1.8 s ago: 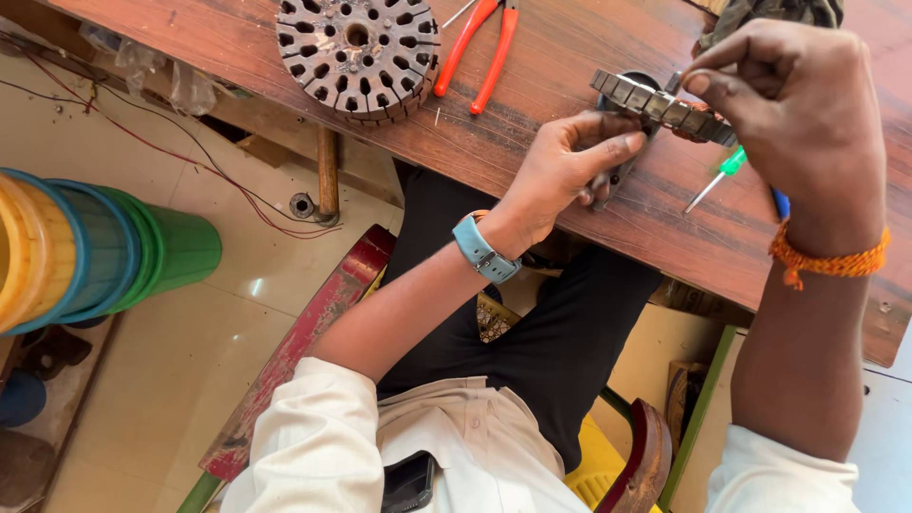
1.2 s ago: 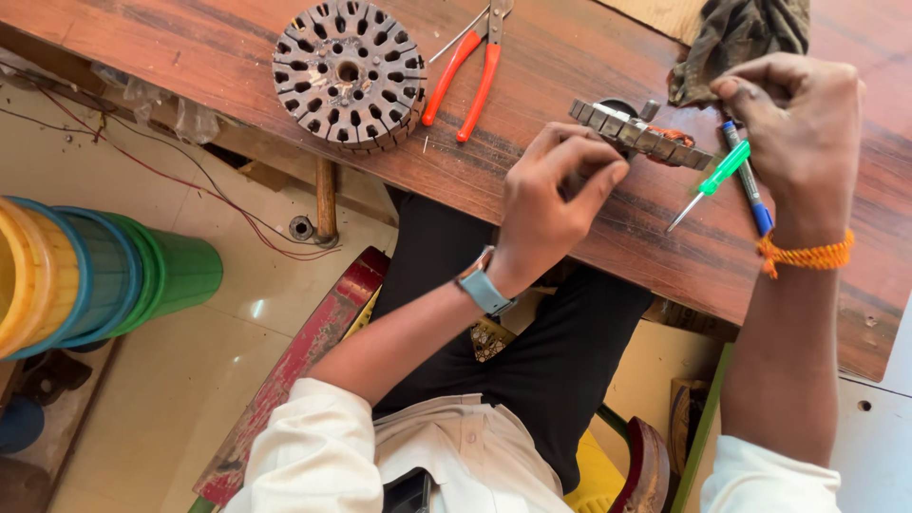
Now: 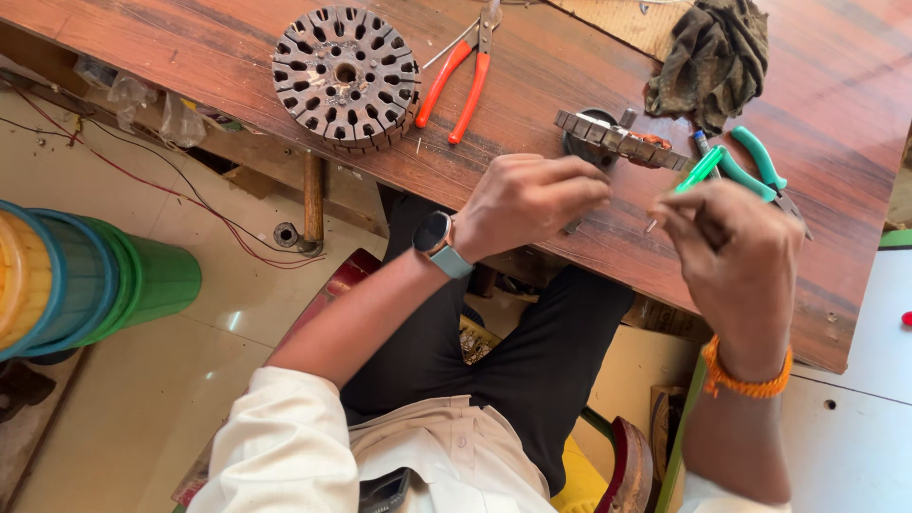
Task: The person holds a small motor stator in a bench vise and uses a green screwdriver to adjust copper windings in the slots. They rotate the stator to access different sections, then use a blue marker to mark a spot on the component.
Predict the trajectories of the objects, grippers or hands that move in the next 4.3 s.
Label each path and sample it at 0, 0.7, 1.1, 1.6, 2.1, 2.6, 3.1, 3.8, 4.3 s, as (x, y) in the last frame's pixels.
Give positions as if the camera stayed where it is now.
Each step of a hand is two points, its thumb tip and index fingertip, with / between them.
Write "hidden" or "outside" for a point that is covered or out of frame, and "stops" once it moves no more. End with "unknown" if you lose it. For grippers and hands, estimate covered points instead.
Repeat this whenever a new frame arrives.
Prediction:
small motor stator with shaft and partial copper windings: (620, 141) (615, 142) (636, 156) (631, 157) (621, 146) (620, 147) (630, 158) (630, 158) (637, 162)
left hand: (600, 203)/(604, 190) (602, 170)/(617, 134) (599, 145)/(681, 116) (594, 191)/(632, 191) (600, 190)/(596, 179) (611, 169)/(617, 141) (624, 170)/(695, 112) (622, 195)/(694, 147) (638, 184)/(719, 127)
right hand: (657, 205)/(670, 202) (677, 105)/(678, 101) (712, 167)/(711, 164) (610, 228)/(614, 223) (652, 130)/(664, 128) (693, 98)/(692, 95) (684, 178)/(687, 169) (642, 212)/(643, 210) (616, 232)/(609, 217)

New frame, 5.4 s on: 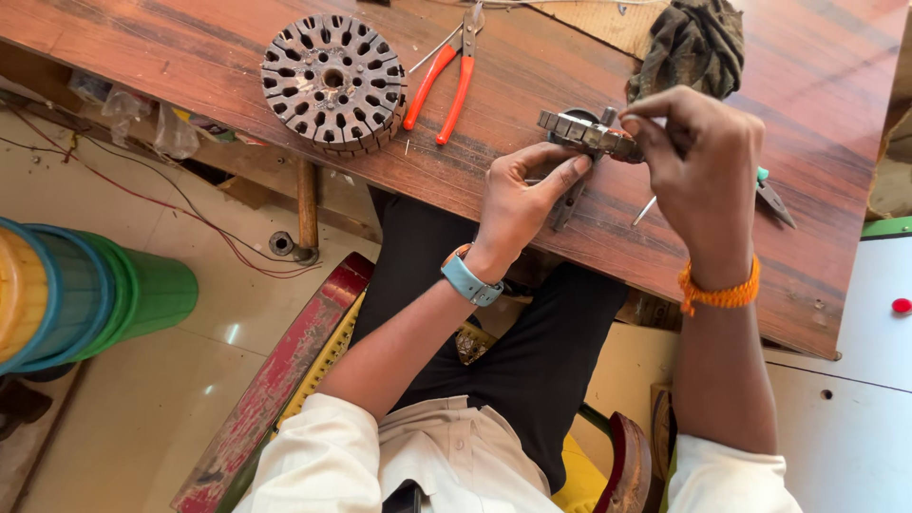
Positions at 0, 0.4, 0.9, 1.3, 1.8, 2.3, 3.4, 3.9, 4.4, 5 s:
left hand: (590, 158)/(593, 148) (588, 147)/(593, 152) (607, 155)/(609, 150) (612, 144)/(614, 142) (603, 160)/(581, 135) (597, 153)/(663, 63) (591, 159)/(592, 148) (601, 168)/(631, 145) (623, 153)/(669, 101) (581, 193)/(593, 180)
right hand: (634, 115)/(631, 112) (617, 100)/(619, 94) (630, 88)/(630, 80) (640, 78)/(644, 76) (666, 74)/(669, 71) (719, 135)/(716, 142) (626, 103)/(625, 99) (655, 94)/(656, 92) (665, 162)/(665, 155) (621, 226)/(623, 218)

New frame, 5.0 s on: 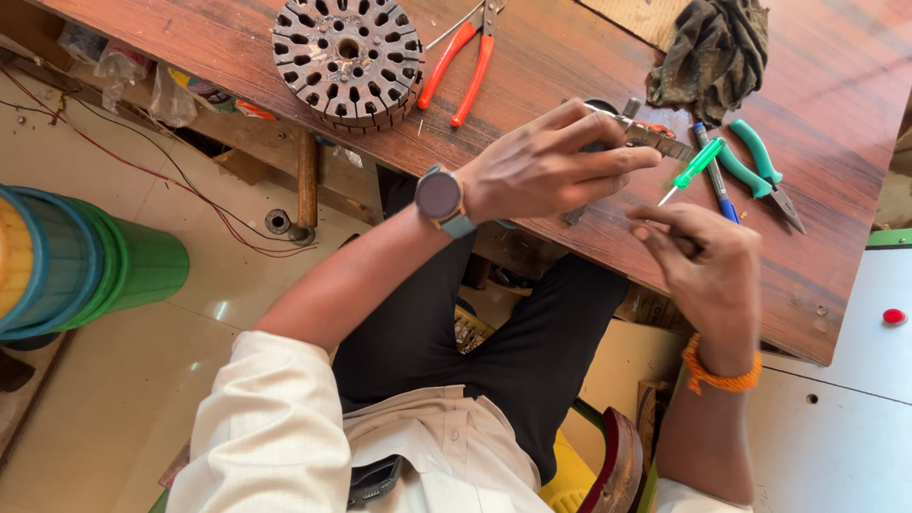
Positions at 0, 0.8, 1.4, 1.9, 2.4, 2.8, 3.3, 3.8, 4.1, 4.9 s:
small motor stator with shaft and partial copper windings: (633, 134) (616, 124) (634, 134) (615, 137) (614, 134) (618, 132) (635, 143) (630, 142) (618, 133) (619, 127)
left hand: (600, 187)/(614, 174) (614, 135)/(613, 129) (610, 122)/(700, 74) (603, 180)/(636, 175) (604, 174)/(607, 164) (614, 136)/(616, 143) (610, 129)/(689, 100) (609, 134)/(682, 119) (577, 190)/(584, 185) (611, 138)/(607, 135)
right hand: (639, 223)/(641, 215) (662, 81)/(661, 77) (703, 130)/(704, 127) (606, 208)/(609, 201) (654, 142)/(668, 142) (664, 98)/(663, 93) (737, 103)/(735, 111) (612, 202)/(613, 197) (604, 230)/(608, 219) (682, 90)/(683, 85)

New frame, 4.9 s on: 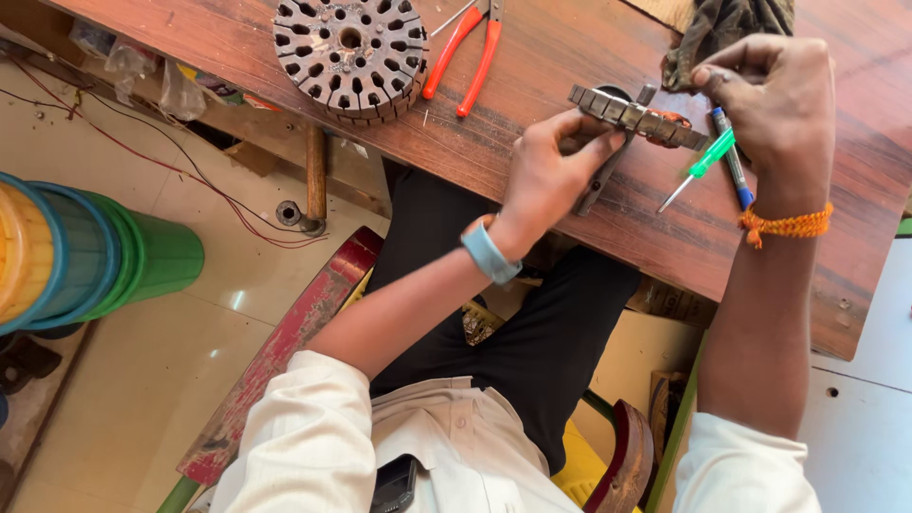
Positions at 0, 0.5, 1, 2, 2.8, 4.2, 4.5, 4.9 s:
small motor stator with shaft and partial copper windings: (638, 118) (670, 126) (660, 130) (633, 119) (645, 125) (639, 125) (635, 122) (632, 127)
left hand: (630, 130)/(625, 127) (633, 114)/(735, 85) (612, 118)/(714, 91) (615, 140)/(614, 141) (610, 116)/(706, 68) (610, 110)/(696, 75) (600, 106)/(697, 69) (602, 127)/(673, 142)
right hand: (706, 77)/(707, 71) (766, 120)/(771, 119) (646, 200)/(645, 190) (673, 71)/(671, 66) (713, 174)/(717, 168) (663, 176)/(662, 175) (643, 196)/(643, 188) (603, 215)/(596, 203)

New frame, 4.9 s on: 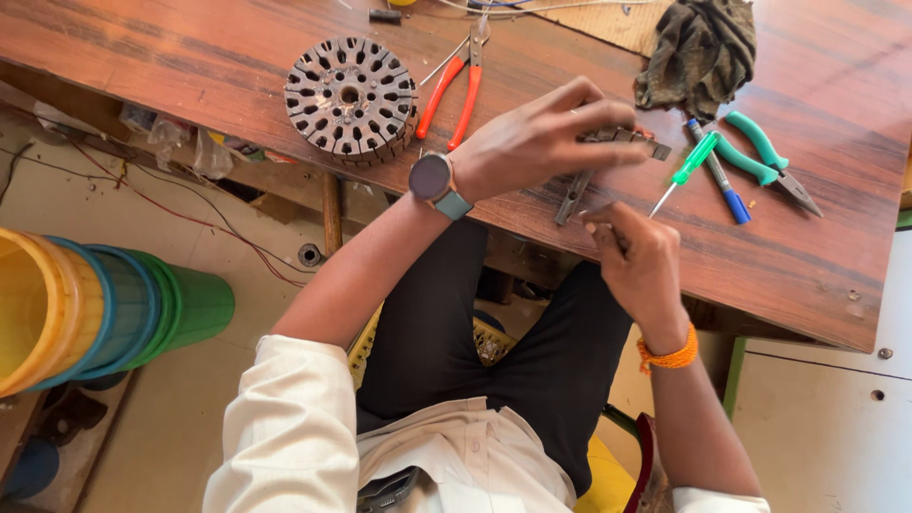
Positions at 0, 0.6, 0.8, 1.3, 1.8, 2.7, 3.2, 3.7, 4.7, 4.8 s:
small motor stator with shaft and partial copper windings: (613, 143) (595, 129) (597, 129) (595, 131) (610, 133) (593, 128) (600, 126) (613, 132) (599, 127) (595, 125)
left hand: (586, 146)/(651, 152) (583, 180)/(577, 167) (577, 155)/(575, 149) (588, 126)/(642, 82) (591, 132)/(637, 100) (585, 163)/(580, 154) (581, 144)/(580, 129) (592, 138)/(647, 73) (576, 179)/(577, 170) (576, 182)/(574, 170)
right hand: (600, 227)/(592, 217) (619, 145)/(641, 154) (625, 93)/(628, 90) (707, 94)/(703, 86) (651, 146)/(649, 137) (618, 98)/(622, 101) (668, 78)/(667, 75) (668, 127)/(665, 124) (597, 214)/(600, 207) (621, 199)/(626, 191)

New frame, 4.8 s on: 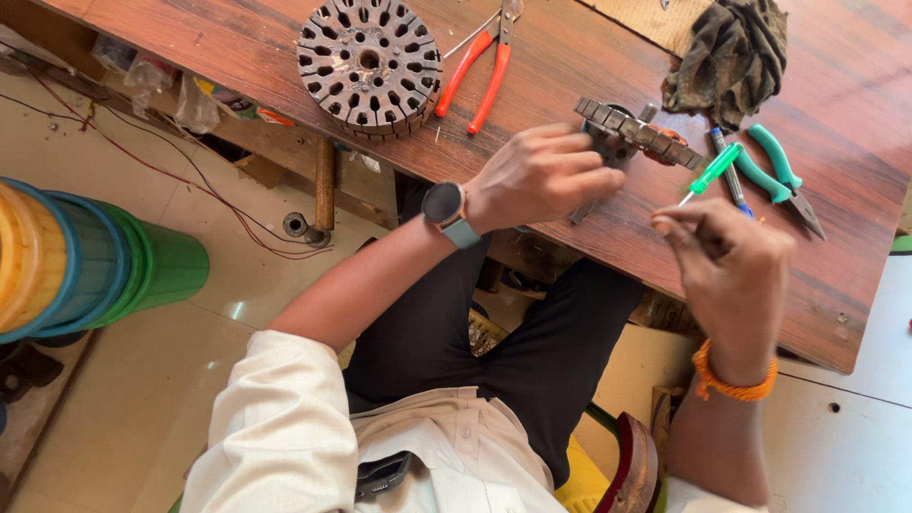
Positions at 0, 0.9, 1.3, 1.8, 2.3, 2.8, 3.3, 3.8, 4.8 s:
small motor stator with shaft and partial copper windings: (638, 134) (657, 126) (653, 143) (633, 142) (596, 129) stops
left hand: (610, 190)/(610, 178) (652, 150)/(722, 123) (664, 157)/(764, 60) (625, 163)/(706, 140) (612, 154)/(623, 140) (575, 114)/(577, 117) (551, 126)/(559, 129) (507, 143)/(523, 148) (526, 159)/(540, 166)
right hand: (658, 214)/(664, 207) (727, 100)/(722, 97) (720, 159)/(721, 158) (618, 212)/(616, 207) (611, 204)/(613, 195) (622, 204)/(627, 200) (604, 211)/(606, 197) (577, 212)/(579, 206) (563, 231)/(563, 221)

